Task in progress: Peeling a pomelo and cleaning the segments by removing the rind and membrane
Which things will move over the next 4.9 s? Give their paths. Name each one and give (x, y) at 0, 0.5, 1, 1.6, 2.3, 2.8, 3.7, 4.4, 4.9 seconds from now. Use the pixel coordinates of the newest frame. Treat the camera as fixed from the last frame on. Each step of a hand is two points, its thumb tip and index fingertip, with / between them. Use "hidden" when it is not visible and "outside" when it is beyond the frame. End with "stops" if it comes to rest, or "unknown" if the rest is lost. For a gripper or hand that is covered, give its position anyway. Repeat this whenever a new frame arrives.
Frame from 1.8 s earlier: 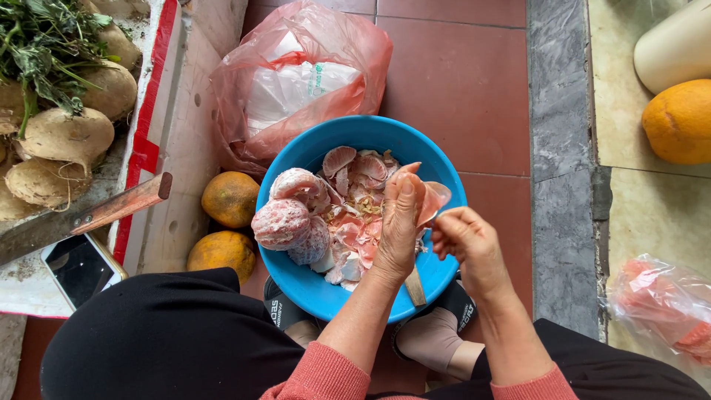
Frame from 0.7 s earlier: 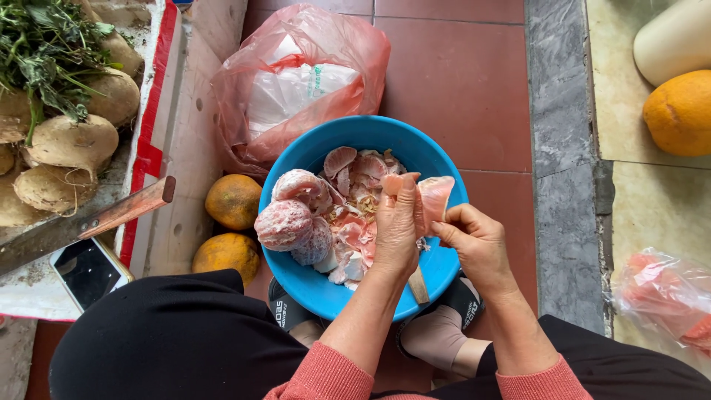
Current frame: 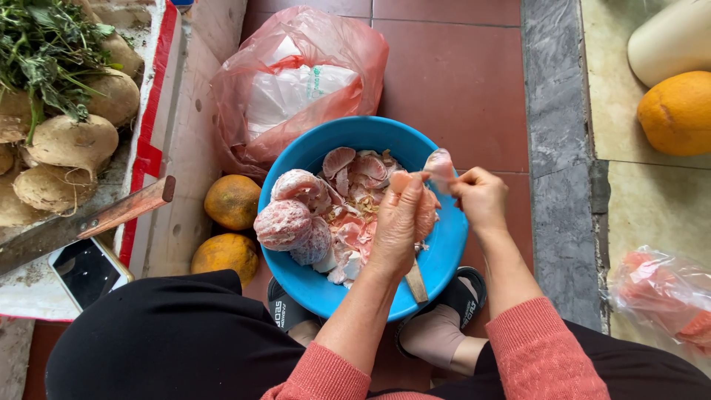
pink pomelo segment: (423, 209) (426, 196) (452, 210) (452, 204) (454, 207) (451, 212) (455, 215) (454, 218) (415, 209)
left hand: (414, 180)/(424, 176) (427, 187)/(425, 185) (440, 195)/(442, 181) (437, 194)/(438, 182) (444, 196)/(443, 185) (437, 195)/(439, 186) (449, 194)/(452, 195) (442, 195)/(453, 197) (394, 183)/(415, 179)
right hand: (452, 186)/(454, 187) (429, 221)/(426, 183) (474, 207)/(483, 179) (489, 194)/(490, 189) (489, 199)/(492, 194) (492, 202)/(489, 197) (475, 205)/(475, 200) (474, 206)/(473, 209) (466, 217)/(463, 216)

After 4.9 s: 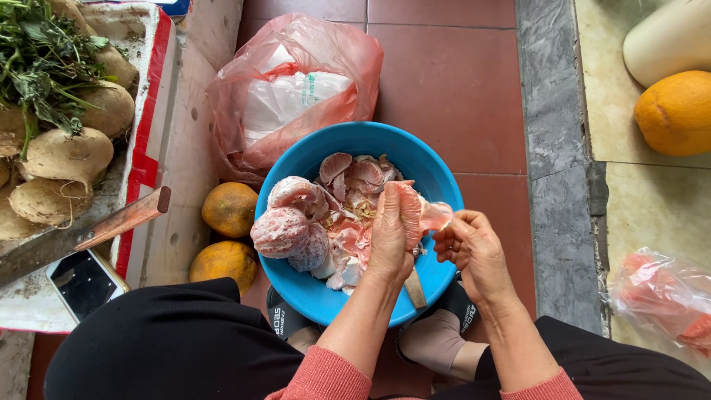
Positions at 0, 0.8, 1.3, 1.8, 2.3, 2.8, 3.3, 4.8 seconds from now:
pink pomelo segment: (408, 213) (423, 216) (418, 216) (421, 211) (427, 219) (406, 209) (422, 207) (426, 205)
left hand: (386, 187)/(407, 183) (424, 192)/(416, 199) (418, 189)/(410, 200) (424, 193)/(426, 190) (427, 195)/(442, 193) (383, 177)/(418, 177) (417, 195)/(414, 179) (423, 194)/(416, 182)
right hand: (457, 220)/(455, 218) (435, 235)/(443, 226) (446, 231)/(452, 226) (462, 213)/(464, 188) (449, 229)/(456, 226) (484, 208)/(470, 231) (429, 205)/(437, 198) (437, 203)/(441, 201)

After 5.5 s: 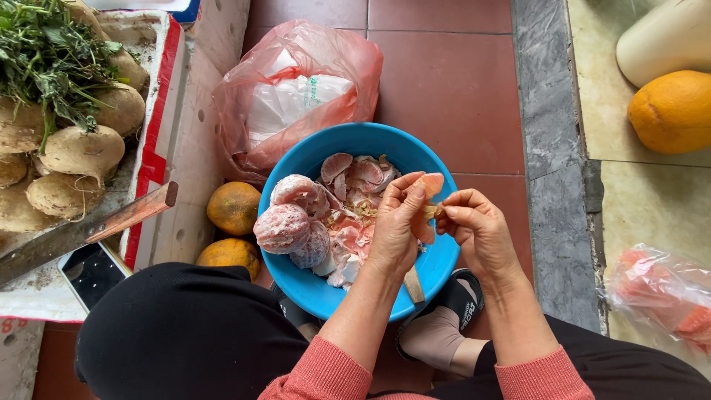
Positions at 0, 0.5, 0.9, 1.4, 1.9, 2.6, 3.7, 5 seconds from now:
pink pomelo segment: (425, 204) (430, 207) (414, 204) (413, 204) (410, 202) (406, 200) (395, 197) (398, 198)
small wooden-handled knife: (412, 282) (412, 282) (412, 282) (412, 282) (412, 282) (412, 282) (449, 241) (418, 245)
left hand: (418, 187)/(414, 177) (422, 188)/(422, 179) (408, 182)/(406, 173) (380, 175)/(411, 167) (383, 174)/(409, 167) (386, 175)/(405, 166) (366, 168)/(392, 161) (367, 181)/(376, 178)
right hand: (447, 207)/(448, 201) (450, 212)/(448, 205) (457, 206)/(456, 212) (418, 257)/(417, 246) (423, 219)/(428, 208) (431, 215)/(437, 209) (457, 246)/(447, 218) (414, 281)/(426, 230)

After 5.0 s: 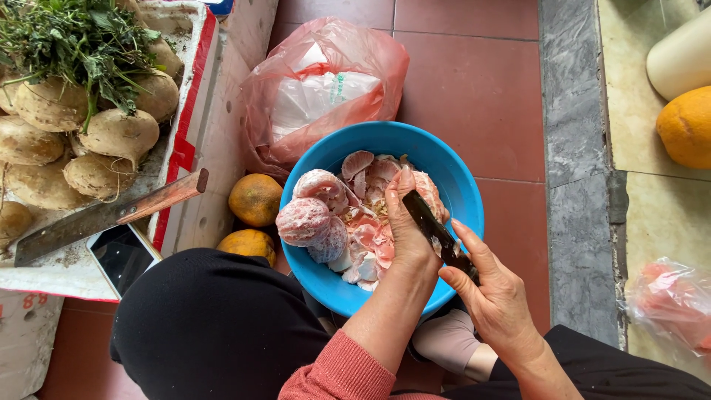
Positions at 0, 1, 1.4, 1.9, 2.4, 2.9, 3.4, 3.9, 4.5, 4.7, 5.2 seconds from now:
pink pomelo segment: (428, 196) (449, 199) (467, 210) (468, 210) (469, 216) (471, 215) (465, 230) (467, 233) (476, 221) (470, 223) (465, 220)
small wooden-handled knife: (447, 243) (455, 229) (504, 233) (513, 199) (534, 179) (569, 211) (506, 233) (510, 231) (516, 229) (511, 226) (543, 201)
left hand: (399, 177)/(406, 174) (436, 172)/(437, 169) (460, 180)/(461, 170) (468, 184)/(469, 169) (470, 192)/(483, 174) (468, 187)/(483, 167) (469, 196)/(494, 188) (473, 202)/(495, 197) (472, 188)/(490, 191) (471, 188)/(481, 195) (465, 187)/(484, 189)
right hand: (442, 278)/(456, 228) (452, 263)/(460, 212) (505, 231)/(493, 199) (518, 196)/(510, 165) (549, 172)/(537, 147) (591, 217)/(570, 159) (512, 260)/(496, 204) (513, 258)/(501, 212) (518, 232)/(500, 196) (512, 235)/(499, 198) (552, 185)/(540, 170)

